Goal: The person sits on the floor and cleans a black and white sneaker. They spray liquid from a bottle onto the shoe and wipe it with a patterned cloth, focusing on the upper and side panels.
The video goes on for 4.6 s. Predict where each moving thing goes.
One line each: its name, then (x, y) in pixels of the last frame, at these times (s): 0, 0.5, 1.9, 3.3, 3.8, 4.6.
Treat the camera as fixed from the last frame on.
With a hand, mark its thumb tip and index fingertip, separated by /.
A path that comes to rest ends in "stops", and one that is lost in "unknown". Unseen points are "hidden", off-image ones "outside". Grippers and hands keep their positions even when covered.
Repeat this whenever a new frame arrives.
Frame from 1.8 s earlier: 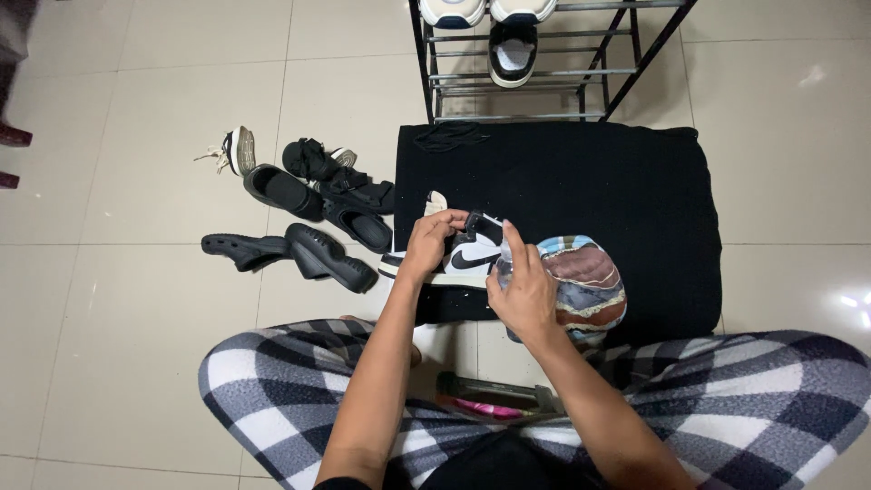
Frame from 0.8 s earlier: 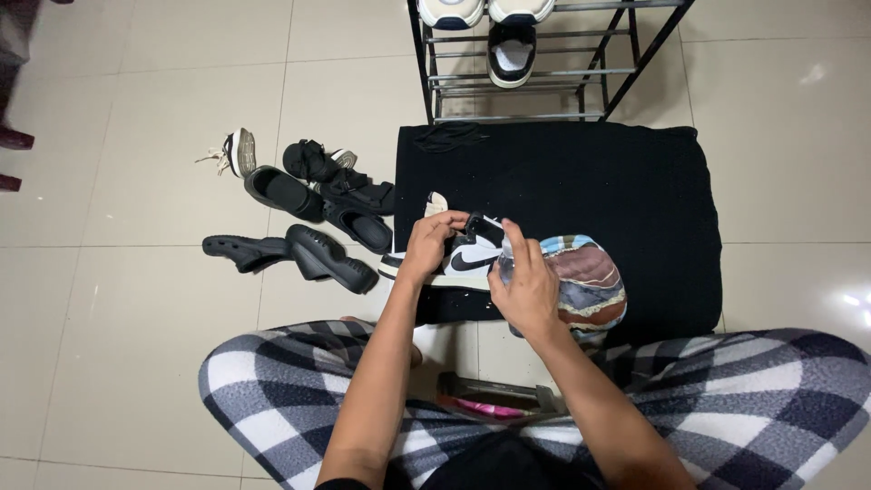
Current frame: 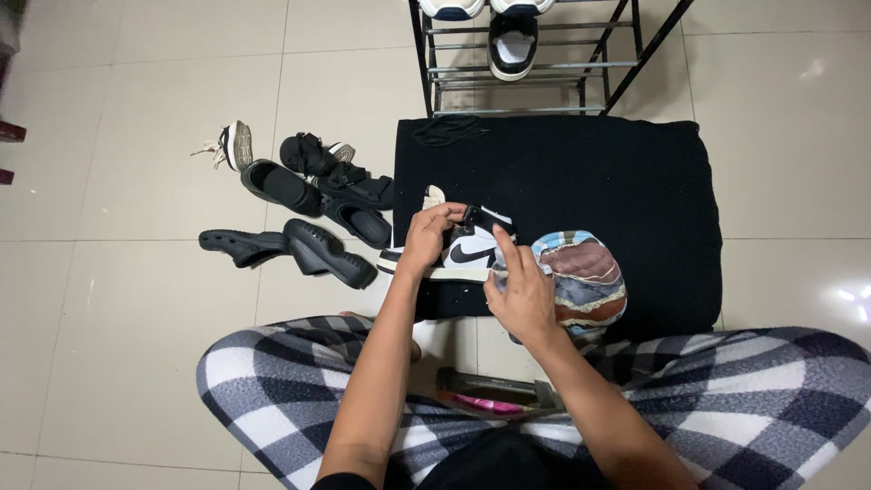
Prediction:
clear spray bottle: (502, 269) (501, 271) (567, 182) (554, 179) stops
multicolored patterned cloth: (581, 282) (581, 282) (581, 282) (536, 238) (546, 227) (529, 224)
left hand: (445, 221)/(467, 209) (443, 222)/(466, 210) (467, 240)/(473, 202) (447, 207)/(465, 205) (441, 208)/(461, 203) (442, 221)/(462, 210)
right hand: (491, 277)/(500, 228) (491, 278)/(498, 228) (546, 210)/(591, 158) (479, 236)/(464, 220) (475, 221)/(469, 206) (476, 227)/(465, 206)

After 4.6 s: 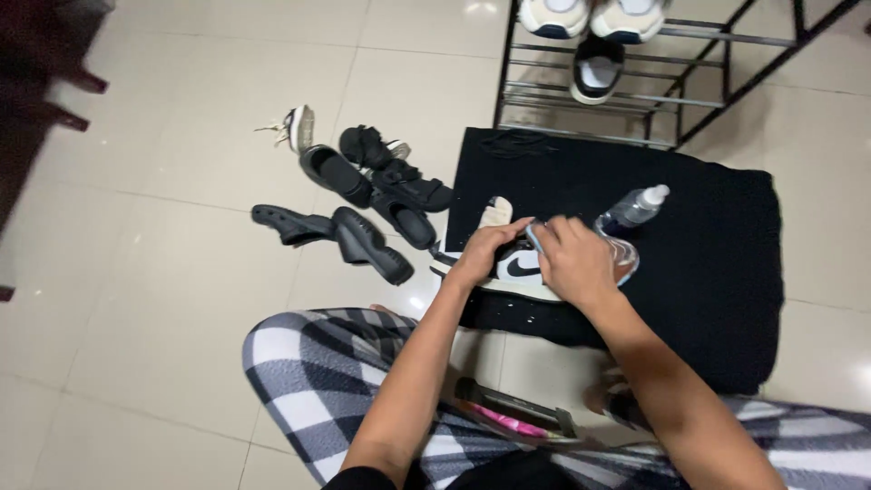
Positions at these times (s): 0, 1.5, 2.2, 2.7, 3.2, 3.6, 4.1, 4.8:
multicolored patterned cloth: (612, 257) (617, 268) (627, 252) (631, 255) (625, 268) (580, 305) (575, 301) (568, 312)
left hand: (506, 234)/(527, 226) (524, 256)/(532, 224) (534, 254)/(541, 222) (526, 255)/(535, 225) (524, 257)/(534, 227) (524, 256)/(535, 225) (522, 248)/(537, 218) (508, 224)/(530, 221)
right hand: (545, 247)/(539, 224) (540, 251)/(532, 232) (540, 253)/(531, 233) (544, 245)/(540, 226) (544, 245)/(539, 226) (554, 234)/(552, 222) (550, 233)/(555, 228) (534, 247)/(548, 246)

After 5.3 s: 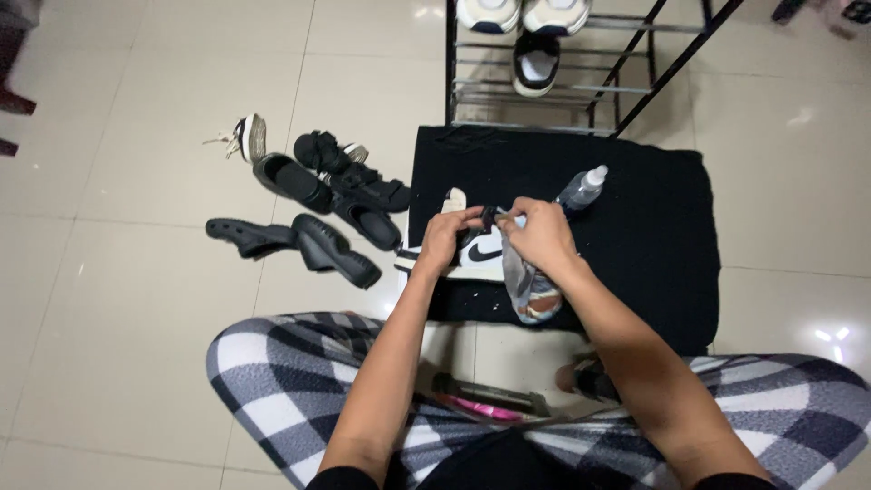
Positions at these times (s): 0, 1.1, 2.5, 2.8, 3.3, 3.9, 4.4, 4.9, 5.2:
black and white high-top sneaker: (471, 255) (479, 248) (490, 229) (487, 226) stops
clear spray bottle: (581, 191) (581, 191) (524, 297) (520, 302) (534, 312) (525, 300) stops
multicolored patterned cloth: (529, 284) (613, 263) stops
left hand: (458, 216)/(482, 209) (480, 224)/(473, 212) (488, 260)/(487, 202) stops
right hand: (496, 229)/(505, 227) (613, 184)/(609, 177) (585, 249)/(529, 271) (547, 242)/(510, 273) (590, 244)/(542, 293) (536, 245)/(512, 277) (533, 246)/(512, 279) (529, 246)/(509, 278) (534, 241)/(514, 274)

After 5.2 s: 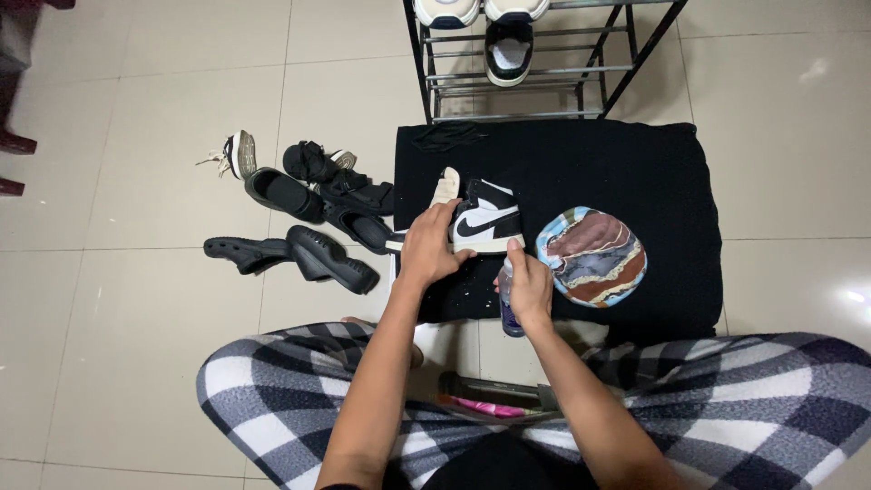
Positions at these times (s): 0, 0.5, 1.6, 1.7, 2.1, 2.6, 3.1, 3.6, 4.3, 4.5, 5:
clear spray bottle: (509, 301) (509, 288) (510, 281) (510, 280) (513, 281) (512, 281) (514, 290) (514, 289) (544, 233) (548, 181) (536, 181)
right hand: (515, 240)/(500, 275) (518, 244)/(510, 271) (511, 247)/(518, 270) (512, 246)/(520, 271) (514, 244)/(522, 272) (515, 245)/(519, 274) (520, 247)/(519, 270) (513, 247)/(523, 281) (546, 213)/(544, 211) (535, 161)/(553, 161) (543, 234)/(561, 182)

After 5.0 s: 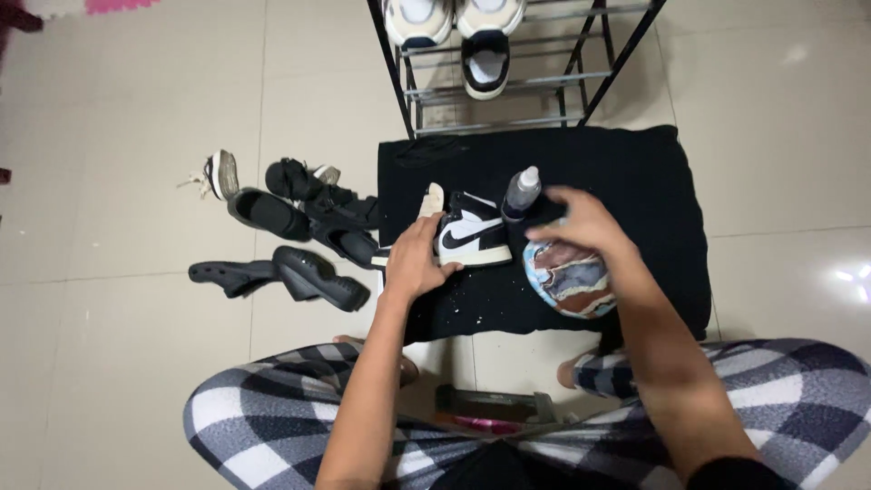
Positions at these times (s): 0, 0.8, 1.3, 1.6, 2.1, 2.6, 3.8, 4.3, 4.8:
multicolored patterned cloth: (570, 272) (529, 274) (487, 264) (479, 262) (461, 261) (444, 267) (456, 267) (449, 246) (464, 274)
right hand: (529, 240)/(545, 185) (477, 263)/(458, 249) (480, 257)/(467, 247) (481, 250)/(469, 238) (466, 237)/(464, 226) (459, 244)/(454, 228) (458, 234)/(457, 221) (460, 213)/(462, 195) (466, 236)/(465, 221)

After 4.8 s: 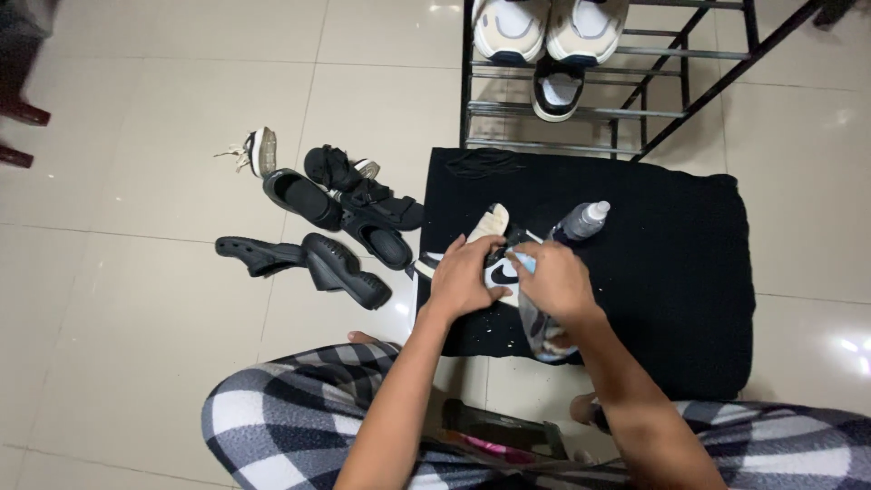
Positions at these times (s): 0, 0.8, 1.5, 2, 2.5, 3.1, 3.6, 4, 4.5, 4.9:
multicolored patterned cloth: (540, 313) (525, 303) (535, 287) (542, 287) (535, 289) (516, 297) (527, 291) (551, 295) (533, 320) (533, 314)
right hand: (516, 262)/(515, 246) (513, 243)/(509, 231) (521, 242)/(522, 224) (527, 248)/(512, 226) (522, 238)/(515, 224) (525, 243)/(531, 229) (531, 228)/(533, 216) (531, 231)/(521, 221) (517, 271)/(511, 261) (516, 267)/(510, 256)

